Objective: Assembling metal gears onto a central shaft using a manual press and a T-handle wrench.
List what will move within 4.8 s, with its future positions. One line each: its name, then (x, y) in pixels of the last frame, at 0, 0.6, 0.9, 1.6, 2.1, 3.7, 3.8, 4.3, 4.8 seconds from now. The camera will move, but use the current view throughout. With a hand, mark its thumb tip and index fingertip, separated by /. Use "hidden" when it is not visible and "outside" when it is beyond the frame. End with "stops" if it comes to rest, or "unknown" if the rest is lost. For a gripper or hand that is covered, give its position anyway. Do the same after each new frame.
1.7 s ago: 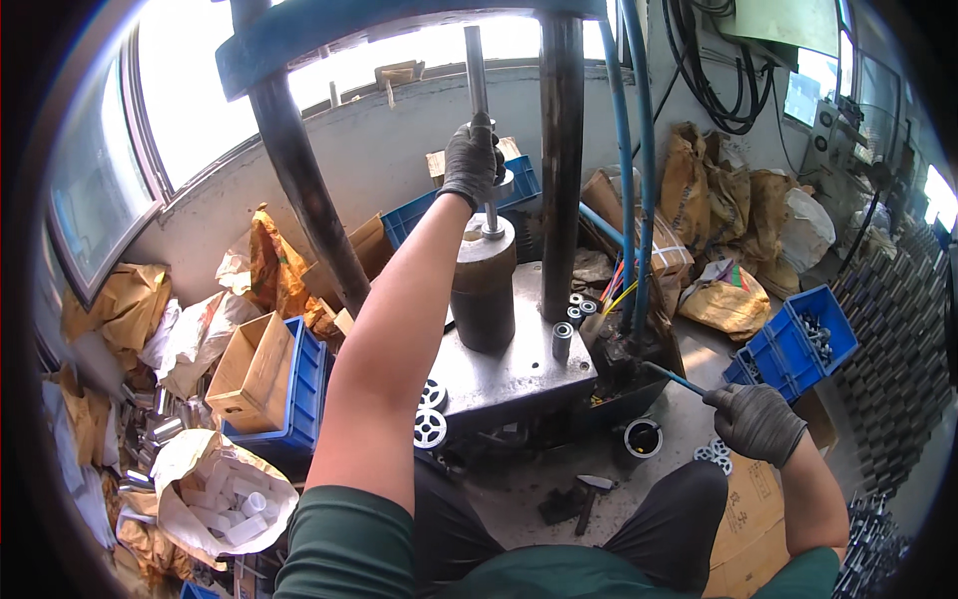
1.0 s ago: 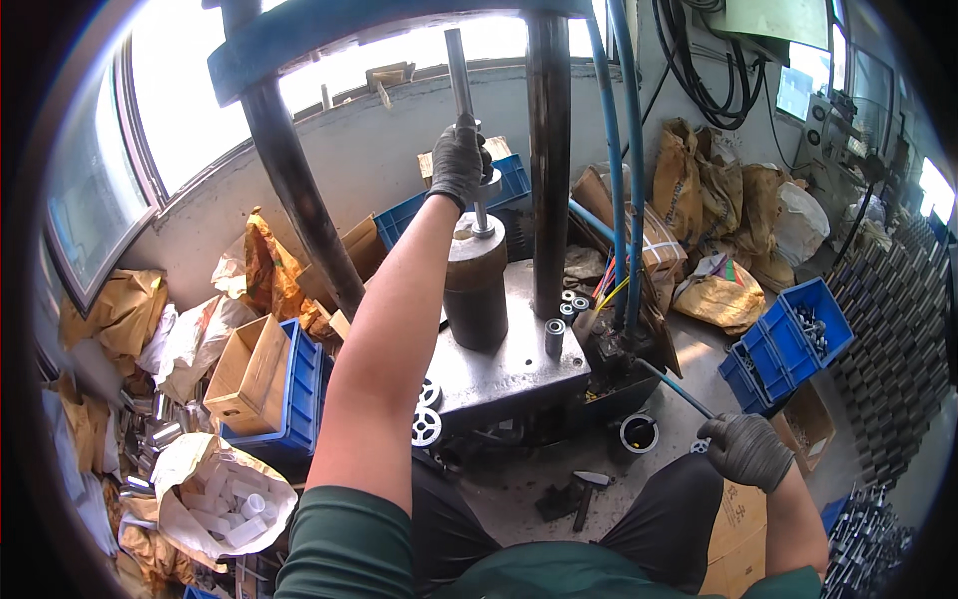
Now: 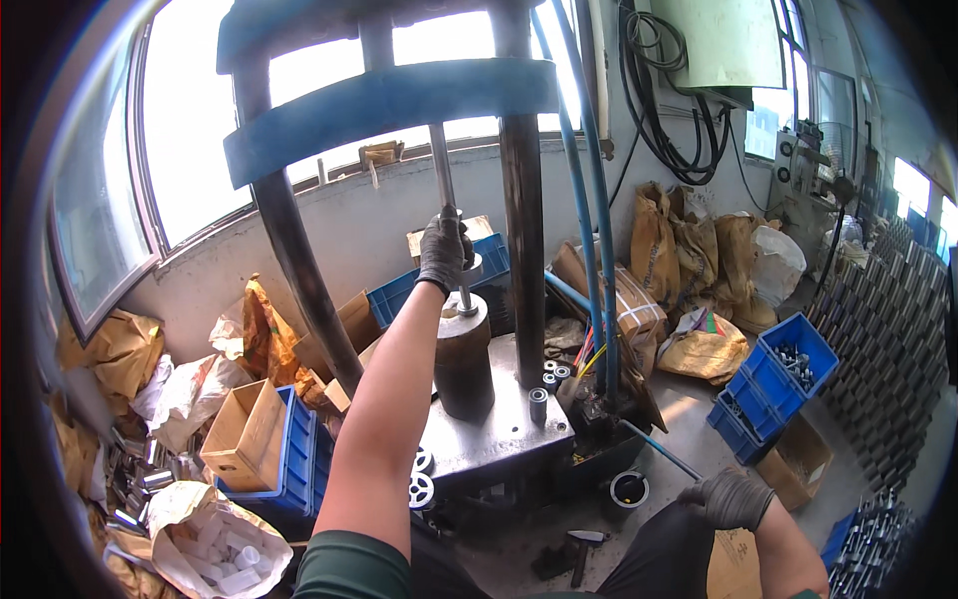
blue press lever with ball knob: (663, 451) (657, 407) (661, 453) (657, 447) stops
right hand: (694, 514)/(688, 506) (686, 364)/(679, 340) (690, 519)/(688, 511) (689, 501)/(683, 489) stops

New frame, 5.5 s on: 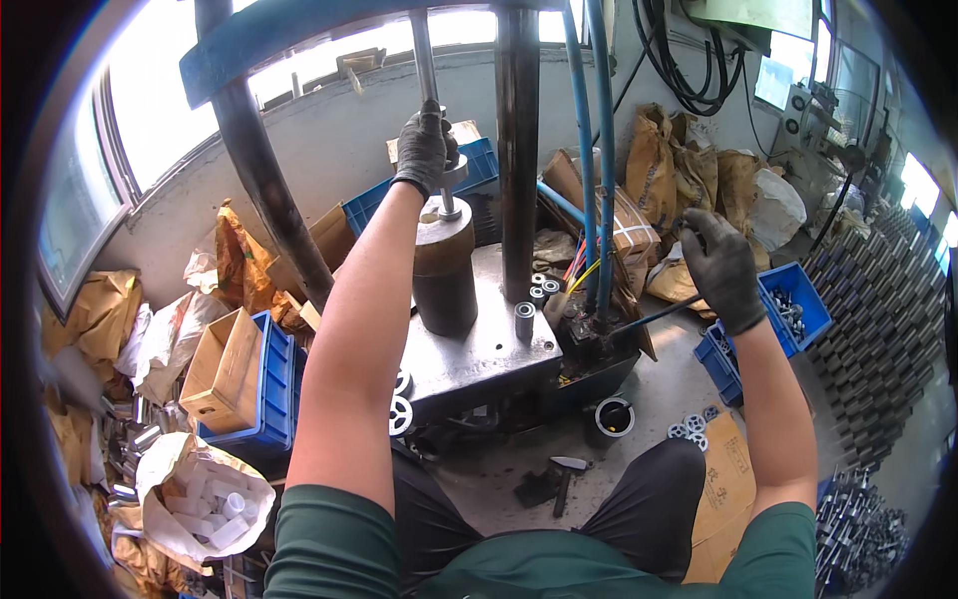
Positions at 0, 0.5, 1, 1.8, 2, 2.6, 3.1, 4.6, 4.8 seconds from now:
blue press lever with ball knob: (659, 314) (655, 307) (660, 350) (672, 367) stops
steel shaft with fitted gear and bearings: (446, 171) (491, 266) (532, 392) (544, 449) (570, 458) (714, 591) outside hidden hidden
steel sleeve tube: (424, 57) (397, 147) (496, 329) (496, 340) stops
left hand: (428, 97)/(446, 122) (438, 196)/(482, 228) (499, 336)/(519, 358) (538, 408)/(561, 421) (541, 425)/(547, 414) (513, 450)/(513, 450) (513, 466)/(511, 467) outside (399, 597)/(397, 594)
right hand: (689, 231)/(688, 216) (679, 213)/(679, 214) (718, 316)/(723, 307) (565, 448)/(548, 452) (586, 464)/(574, 463) (718, 597)/(712, 592) outside (627, 406)/(624, 404) (637, 401)/(634, 400)

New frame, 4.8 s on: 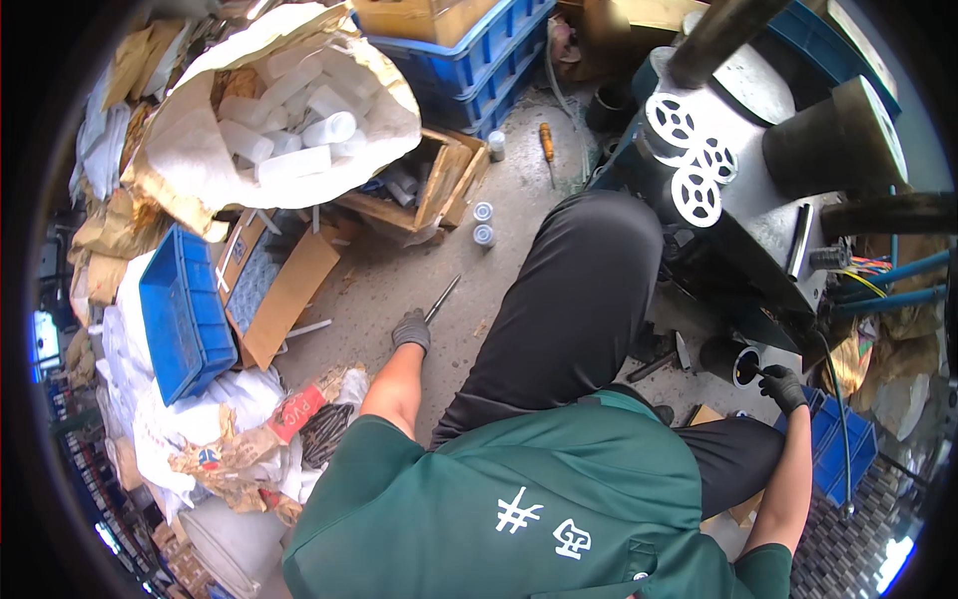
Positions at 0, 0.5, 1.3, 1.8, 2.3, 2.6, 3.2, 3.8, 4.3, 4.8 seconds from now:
stepped steel shaft: (434, 308) (429, 280) (673, 108) (714, 103) (741, 147) (753, 163) (767, 284) (791, 322) (748, 327) (751, 324)
round metal gear with cutouts: (696, 195) (696, 195) (696, 195) (696, 195) (696, 195) (696, 195) (677, 197) (732, 372) (688, 406) (713, 378)
small steel ball bearing: (844, 258) (844, 258) (836, 261) (869, 243) (897, 177) (823, 142) hidden hidden hidden (795, 270)
left hand: (421, 321)/(419, 315) (437, 301)/(431, 292) (701, 151)/(697, 133) (729, 158)/(714, 142) (738, 188)/(722, 168) (695, 174)/(691, 162) (667, 157)/(675, 175) (742, 379)/(742, 372) (709, 409)/(705, 410) (729, 388)/(725, 387)
right hand: (764, 379)/(761, 373) (837, 293)/(849, 284) (829, 266)/(841, 259) (854, 259)/(863, 238) (875, 185)/(894, 149) (788, 151)/(799, 103) (775, 284)/(757, 269) (814, 312)/(805, 304) (760, 308)/(756, 310) (771, 293)/(768, 284)

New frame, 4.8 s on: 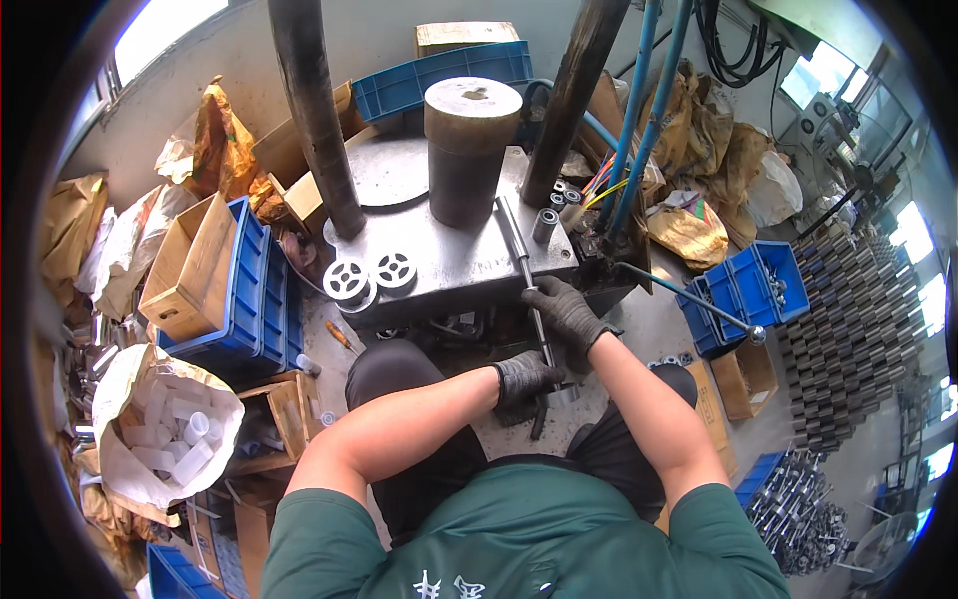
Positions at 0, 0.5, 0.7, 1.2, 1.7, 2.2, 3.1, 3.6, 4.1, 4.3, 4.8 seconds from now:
blue press lever with ball knob: (693, 298) (669, 282) (682, 292) (669, 291) (666, 291) (665, 301) (657, 306) (655, 320) (671, 271) (677, 244) (656, 323)
steel sleeve tube: (510, 228) (502, 168) outside outside outside outside outside outside outside outside outside
stepped steel shaft: (539, 326) (504, 258) (464, 98) (453, 26) (460, 29) (466, 25) (472, 34) (475, 33) (461, 28) stops
round metal gear with cutouts: (557, 385) (518, 280) (511, 130) (466, 92) (473, 93) (476, 88) stops
small steel ball bearing: (525, 261) (500, 226) (430, 58) outside outside outside outside outside outside outside outside
left hand: (571, 380)/(571, 381) (521, 271)/(519, 259) (500, 122)/(495, 113) (467, 70)/(464, 60) (473, 73)/(468, 66) (476, 62)/(468, 61) outside outside (473, 49)/(462, 54) (477, 51)/(470, 60) (477, 49)/(470, 56)
right hand: (526, 294)/(527, 288) (673, 329)/(676, 289) (721, 334)/(720, 315) (707, 327)/(704, 306) (701, 347)/(694, 326) (702, 358)/(696, 341) (693, 373)/(690, 361) (681, 400)/(688, 394) (737, 256)/(735, 240) (743, 186)/(740, 177) (681, 399)/(687, 396)

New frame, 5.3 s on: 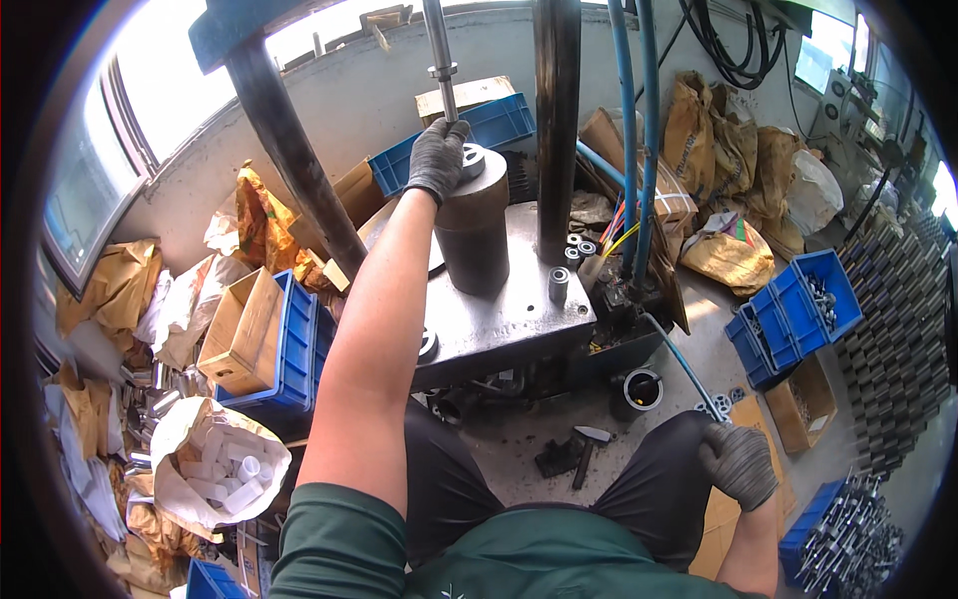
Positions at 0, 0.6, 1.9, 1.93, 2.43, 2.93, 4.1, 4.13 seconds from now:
blue press lever with ball knob: (684, 365) (697, 313) (685, 363) (685, 363) (689, 358) (690, 354) (691, 334) (696, 328)
steel sleeve tube: (436, 30) (441, 40) (443, 51) (442, 50) (442, 50) (449, 57) (438, 61) (438, 61)
stepped steel shaft: (449, 102) (454, 110) (455, 125) (454, 124) (456, 129) (461, 129) (452, 135) (452, 135)
small steel ball bearing: (443, 70) (447, 76) (449, 92) (449, 93) (451, 104) (458, 108) (448, 112) (448, 112)
left hand: (462, 123)/(461, 129) (450, 111)/(462, 124) (449, 123)/(465, 127) (449, 123)/(465, 128) (452, 134)/(467, 138) (455, 135)/(472, 134) (435, 143)/(435, 129) (432, 146)/(425, 126)
right hand: (704, 447)/(713, 445) (751, 284)/(745, 264) (705, 444)/(709, 438) (706, 444)/(709, 436) (712, 437)/(710, 424) (716, 431)/(710, 419) (729, 360)/(728, 348) (734, 326)/(736, 312)

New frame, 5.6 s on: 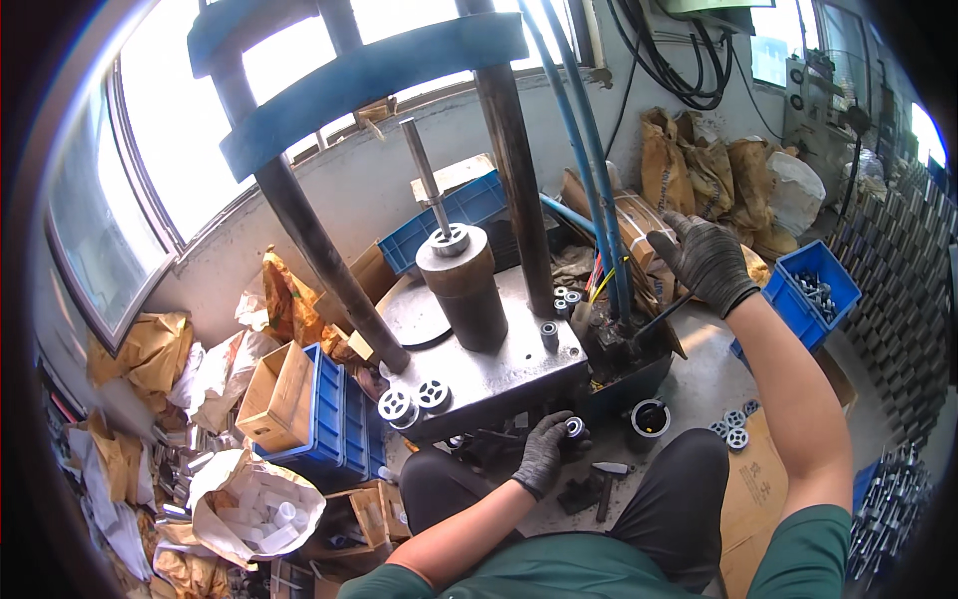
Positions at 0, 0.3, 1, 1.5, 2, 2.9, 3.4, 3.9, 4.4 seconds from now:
blue press lever with ball knob: (665, 314) (668, 315) (685, 352) (685, 352) (685, 352) (660, 316) (654, 307) (657, 339) (670, 376)
steel sleeve tube: (418, 157) (418, 157) (418, 157) (422, 153) (363, 162) (373, 135) (409, 107) (422, 110) (426, 108)
stepped steel shaft: (440, 217) (440, 217) (440, 217) (442, 212) (419, 218) (434, 203) (449, 194) (455, 197) (458, 202)
round metal gear with cutouts: (449, 240) (449, 240) (449, 240) (456, 242) (436, 227) (447, 209) (457, 199) (463, 198) (467, 200)
small steel ball bearing: (434, 199) (434, 199) (434, 199) (416, 197) (397, 195) (405, 170) (429, 149) (438, 150) (441, 148)
small steel ball bearing: (573, 428) (573, 435) (541, 376) (537, 286) (470, 244) stops
left hand: (566, 426)/(572, 414) (569, 435)/(575, 422) (543, 382)/(546, 359) (435, 186)/(427, 185) (391, 182)/(413, 201) (398, 160)/(421, 176) (423, 138)/(443, 161) (432, 140)/(453, 163) (438, 138)/(455, 162)
right hand: (653, 236)/(672, 219) (666, 241)/(681, 235) (548, 400)/(545, 377) (524, 290)/(524, 285) (477, 253)/(478, 250) (672, 283)/(680, 272) (661, 247)/(665, 224) (692, 353)/(690, 334) (705, 451)/(703, 443)

